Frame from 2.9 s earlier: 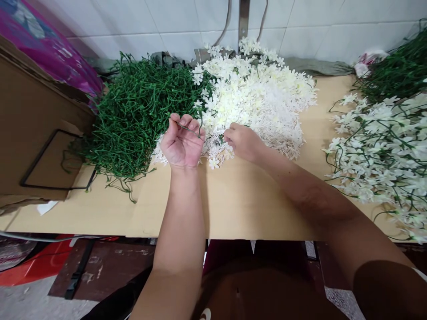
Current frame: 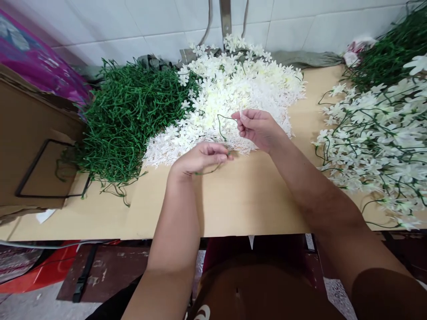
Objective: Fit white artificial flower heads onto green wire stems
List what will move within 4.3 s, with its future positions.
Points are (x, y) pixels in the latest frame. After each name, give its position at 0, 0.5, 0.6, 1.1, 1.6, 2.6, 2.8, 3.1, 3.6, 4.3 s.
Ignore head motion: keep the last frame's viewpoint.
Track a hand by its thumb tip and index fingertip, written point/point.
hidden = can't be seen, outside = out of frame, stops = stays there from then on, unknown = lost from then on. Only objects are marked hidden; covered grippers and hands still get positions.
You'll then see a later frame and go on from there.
bent green wire stem: (216, 167) (221, 176) stops
white artificial flower head: hidden hidden hidden (216, 138) (216, 126) (222, 129) (221, 131) (223, 133) (229, 133) (252, 145)
left hand: (230, 158)/(230, 157) (204, 131)/(205, 130) (208, 132)/(209, 131) (215, 135)/(217, 134) (218, 125)/(212, 126) (226, 128)/(221, 133) (228, 130)/(221, 134) (228, 129)/(220, 136) (234, 136)/(227, 141) (242, 162)/(242, 163)
right hand: (233, 116)/(234, 117) (223, 127)/(231, 128) (219, 133)/(225, 135) (223, 138)/(223, 141) (219, 127)/(222, 126) (224, 129)/(225, 131) (220, 131)/(225, 132) (221, 132)/(227, 129) (225, 133)/(234, 129) (253, 146)/(254, 142)

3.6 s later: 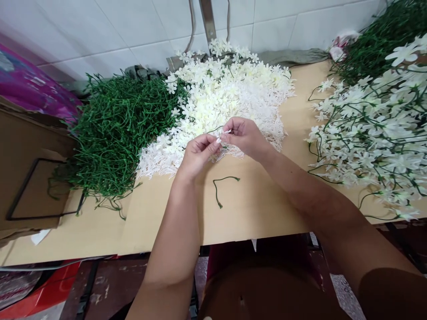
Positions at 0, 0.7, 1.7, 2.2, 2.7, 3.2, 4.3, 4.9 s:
bent green wire stem: (216, 180) (218, 181) (233, 165) (240, 157) (237, 162) (236, 163) (232, 164) (229, 161)
white artificial flower head: (220, 138) (244, 148) (248, 140) (248, 139) (245, 141) (243, 147) (247, 143) (246, 142)
left hand: (225, 141)/(219, 146) (237, 165)/(237, 167) (243, 139)/(239, 142) (244, 140)/(239, 142) (246, 141)/(241, 148) (250, 144)/(239, 155) (248, 140)/(240, 153) (249, 142)/(242, 143)
right hand: (215, 138)/(225, 134) (245, 149)/(246, 144) (251, 140)/(252, 137) (251, 140)/(252, 139) (245, 142)/(249, 142) (241, 150)/(248, 148) (250, 144)/(251, 143) (247, 141)/(248, 143)

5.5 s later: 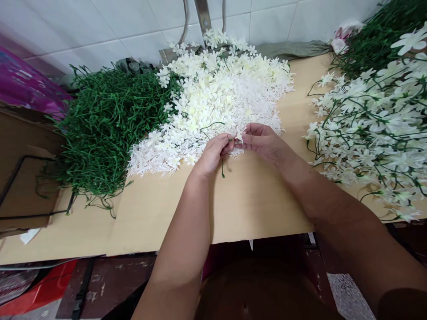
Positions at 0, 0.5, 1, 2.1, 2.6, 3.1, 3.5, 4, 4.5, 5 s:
bent green wire stem: (223, 158) (225, 160) (224, 162) (225, 164) (224, 163) (226, 166) (230, 168) (237, 145) (234, 135) (235, 176)
white artificial flower head: (240, 135) (236, 137) (238, 140) (239, 143) (239, 140) (241, 144) (243, 146) (255, 126) (266, 123) (233, 206)
left hand: (232, 138)/(230, 150) (236, 135)/(229, 150) (239, 140)/(229, 151) (240, 144)/(231, 152) (240, 135)/(234, 151) (244, 139)/(233, 154) (247, 139)/(236, 155) (243, 129)/(241, 141) (220, 120)/(226, 128) (249, 171)/(245, 170)
right hand: (240, 137)/(246, 137) (236, 142)/(245, 139) (233, 147)/(243, 140) (235, 151)/(244, 144) (237, 147)/(243, 142) (237, 151)/(243, 143) (238, 153)/(244, 144) (247, 131)/(255, 126) (260, 120)/(268, 118) (253, 136)/(249, 133)

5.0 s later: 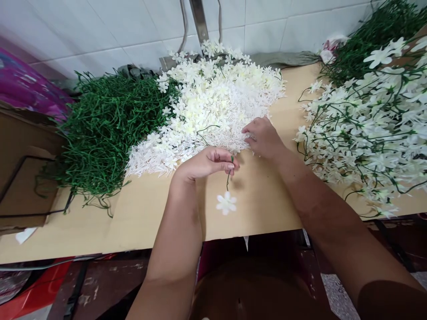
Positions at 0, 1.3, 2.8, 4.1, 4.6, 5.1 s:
white artificial flower head: (226, 204) (257, 192) stops
left hand: (240, 170)/(237, 170) (210, 129)/(214, 131) (219, 132)/(222, 131) unknown
right hand: (246, 138)/(243, 135) (253, 114)/(253, 111) (240, 115)/(241, 114) (224, 132)/(220, 134) (221, 130)/(225, 126) (226, 122)/(229, 120)

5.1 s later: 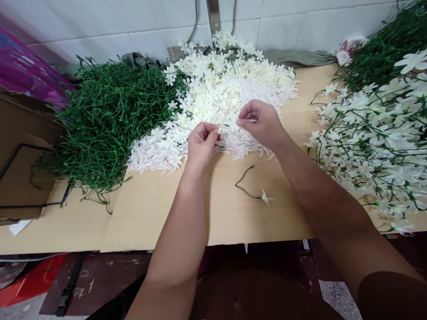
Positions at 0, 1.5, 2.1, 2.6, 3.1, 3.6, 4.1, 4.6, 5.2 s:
bent green wire stem: (237, 185) (237, 185) (237, 185) (237, 185) (227, 168) (224, 164) (225, 155) (223, 158) (220, 161)
white artificial flower head: (266, 197) (266, 197) (266, 197) (264, 196) (250, 179) (230, 182) (215, 177) stops
white artificial flower head: (221, 132) (224, 133) (231, 137) (254, 131) (249, 137) (244, 138) (243, 138) (239, 141) (237, 143)
left hand: (221, 129)/(217, 130) (228, 133)/(223, 134) (237, 133)/(230, 137) (249, 172)/(246, 170) (236, 151)/(236, 147) (242, 145)/(234, 147) (242, 143)/(234, 146) (241, 146)/(234, 149) (239, 143)/(232, 147)
right hand: (237, 122)/(240, 120) (225, 135)/(231, 133) (224, 137)/(238, 138) (249, 130)/(256, 128) (246, 141)/(252, 135) (244, 144)/(248, 138) (243, 142)/(249, 138) (236, 147)/(244, 142) (232, 150)/(240, 141)

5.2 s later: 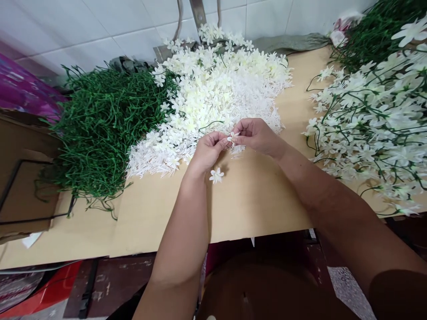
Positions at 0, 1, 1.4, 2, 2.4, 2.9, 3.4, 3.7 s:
bent green wire stem: (218, 158) (218, 162) (219, 162) (225, 153) (227, 151) (229, 151) stops
white artificial flower head: (216, 175) (214, 176) (215, 177) (228, 169) (228, 166) (230, 165) (235, 166) (238, 166)
left hand: (235, 138)/(228, 143) (233, 145)/(230, 149) (231, 146)/(228, 150) (237, 132)/(232, 147) (236, 130)/(227, 146) (233, 133)/(229, 146) (231, 135)/(230, 145) (230, 137)/(230, 146)
right hand: (228, 145)/(236, 136) (234, 150)/(238, 143) (230, 151)/(237, 143) (235, 137)/(239, 136) (236, 136)/(239, 135) (230, 145)/(239, 137) stops

